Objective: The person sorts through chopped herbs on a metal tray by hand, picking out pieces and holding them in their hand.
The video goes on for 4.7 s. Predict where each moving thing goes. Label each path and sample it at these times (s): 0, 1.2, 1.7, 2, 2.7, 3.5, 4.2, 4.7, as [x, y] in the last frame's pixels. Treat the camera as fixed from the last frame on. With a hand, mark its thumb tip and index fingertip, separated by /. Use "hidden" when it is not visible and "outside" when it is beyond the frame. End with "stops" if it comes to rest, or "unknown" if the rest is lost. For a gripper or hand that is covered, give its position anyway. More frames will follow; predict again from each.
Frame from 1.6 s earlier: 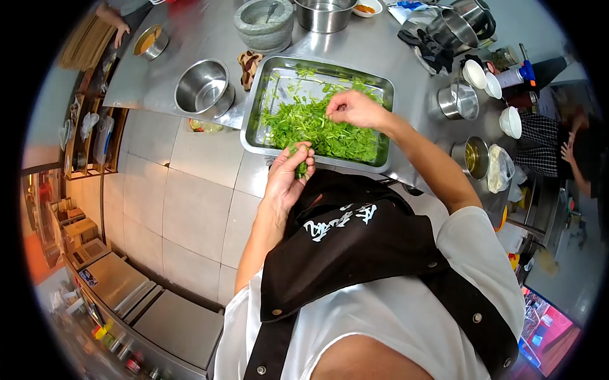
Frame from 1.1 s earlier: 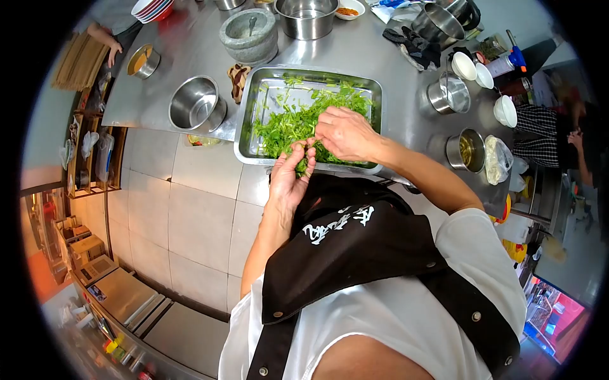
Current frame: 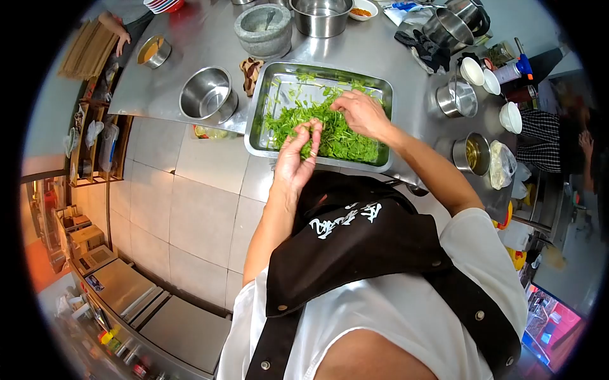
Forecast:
small bunch of green herb pieces: [305, 148] [294, 146] [289, 159] [284, 168] [284, 169] [290, 168] [298, 170] [277, 184]
left hand: [304, 129]/[306, 127] [293, 128]/[296, 126] [289, 144]/[291, 136] [284, 153]/[285, 146] [285, 156]/[285, 147] [290, 154]/[292, 143] [300, 156]/[299, 146] [276, 170]/[274, 162]
right hand: [345, 115]/[334, 110] [318, 106]/[307, 104] [315, 84]/[306, 82] [317, 79]/[312, 77] [329, 88]/[322, 89] [311, 92]/[312, 97] [320, 108]/[312, 101] [302, 90]/[291, 76]

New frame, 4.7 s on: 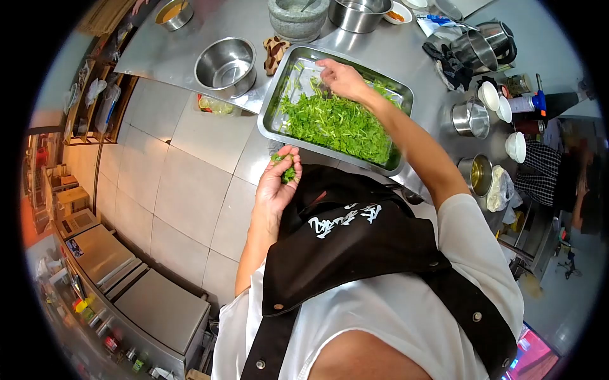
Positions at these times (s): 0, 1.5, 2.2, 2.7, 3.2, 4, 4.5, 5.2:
small bunch of green herb pieces: [286, 171] [276, 169] [269, 177] [272, 175] [271, 177] [277, 176] [285, 173] [301, 168]
left hand: [288, 157]/[287, 148] [276, 157]/[274, 146] [270, 163]/[267, 153] [272, 163]/[269, 152] [271, 166]/[268, 155] [278, 164]/[276, 154] [287, 160]/[286, 149] [305, 154]/[305, 145]
right hand: [327, 80]/[318, 63] [308, 125]/[300, 120] [320, 102]/[313, 97] [312, 93]/[308, 87] [333, 86]/[324, 84] [323, 108]/[323, 106] [330, 100]/[330, 101] [333, 127]/[324, 124]

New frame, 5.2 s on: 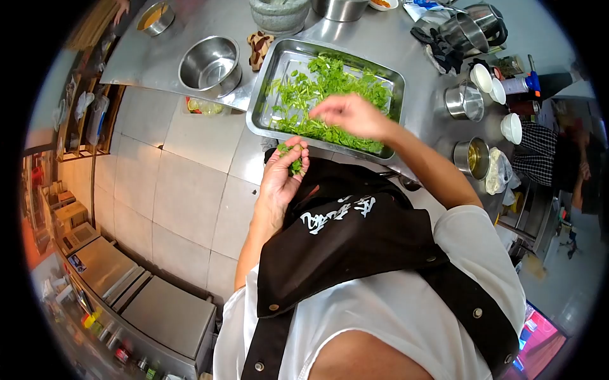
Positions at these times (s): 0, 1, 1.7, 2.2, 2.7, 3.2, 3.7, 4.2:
small bunch of green herb pieces: [293, 162] [268, 173] [267, 176] [268, 176] [268, 178] [267, 178] [268, 175] [271, 174]
left hand: [297, 148]/[296, 139] [268, 160]/[265, 150] [266, 162]/[264, 153] [269, 162]/[265, 152] [268, 164]/[266, 155] [265, 165]/[262, 155] [269, 161]/[266, 152] [271, 160]/[269, 150]
right hand: [323, 118]/[313, 116] [320, 100]/[311, 96] [313, 104]/[302, 102] [314, 89]/[307, 84] [287, 115]/[277, 112] [293, 110]/[285, 100] [295, 114]/[291, 115] [297, 112]/[297, 111]

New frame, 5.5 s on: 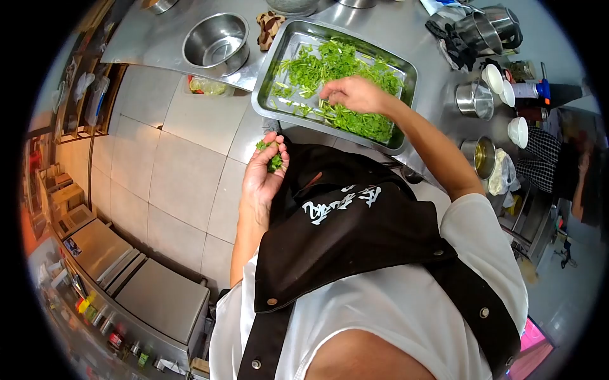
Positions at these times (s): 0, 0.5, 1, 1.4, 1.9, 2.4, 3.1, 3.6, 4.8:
small bunch of green herb pieces: [273, 159] [274, 159] [277, 158] [279, 159] [293, 148] [280, 156] [280, 157] [281, 157] [303, 138]
left hand: [275, 145]/[272, 135] [276, 145]/[274, 135] [278, 145]/[276, 133] [279, 145]/[277, 134] [296, 136]/[297, 125] [282, 142]/[281, 131] [281, 141]/[280, 131] [282, 143]/[281, 132] [308, 125]/[308, 114]
right hand: [332, 96]/[323, 97] [323, 100]/[308, 96] [316, 102]/[310, 100] [313, 100]/[315, 99] [314, 115]/[309, 114] [330, 81]/[321, 76] [329, 95]/[320, 95] [322, 88]/[318, 87] [326, 121]/[316, 119]

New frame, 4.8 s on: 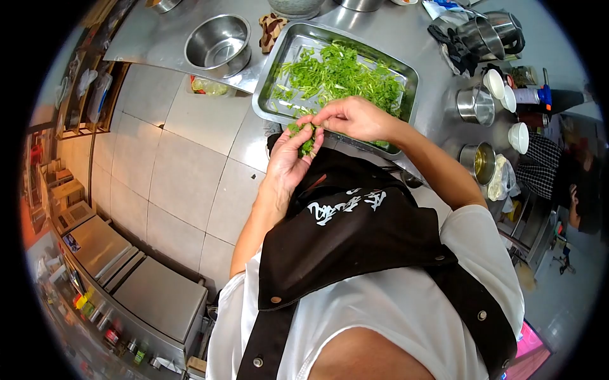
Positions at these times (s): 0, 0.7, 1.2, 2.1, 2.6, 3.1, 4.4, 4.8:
small bunch of green herb pieces: [304, 142] [291, 156] [285, 155] [281, 157] [285, 155] [297, 147] [281, 156] [285, 154]
left hand: [308, 128]/[308, 117] [295, 145]/[295, 132] [290, 143]/[289, 130] [285, 145]/[284, 133] [288, 143]/[288, 130] [298, 134]/[299, 119] [283, 144]/[282, 134] [286, 144]/[284, 131]
right hand: [326, 124]/[317, 123] [320, 84]/[308, 81] [300, 93]/[284, 84] [287, 99]/[274, 86] [307, 96]/[300, 83] [312, 115]/[300, 101] [345, 78]/[339, 66] [345, 84]/[338, 72]

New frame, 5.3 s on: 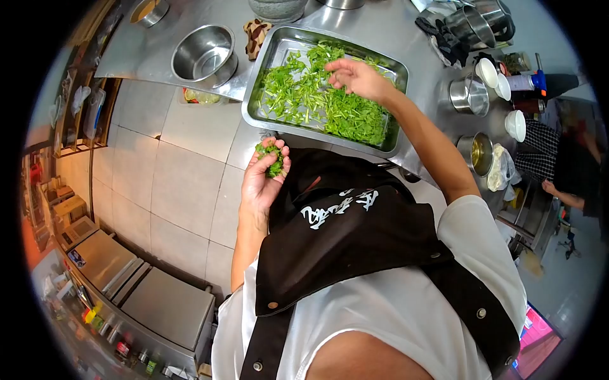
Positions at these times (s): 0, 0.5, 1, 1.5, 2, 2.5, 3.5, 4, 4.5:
right hand: [338, 78]/[327, 69] [332, 95]/[319, 84] [335, 64]/[329, 51] [318, 89]/[309, 75] [328, 69]/[321, 59] [329, 81]/[316, 76] [344, 89]/[334, 85] [330, 72]/[322, 61] [328, 76]/[318, 68]

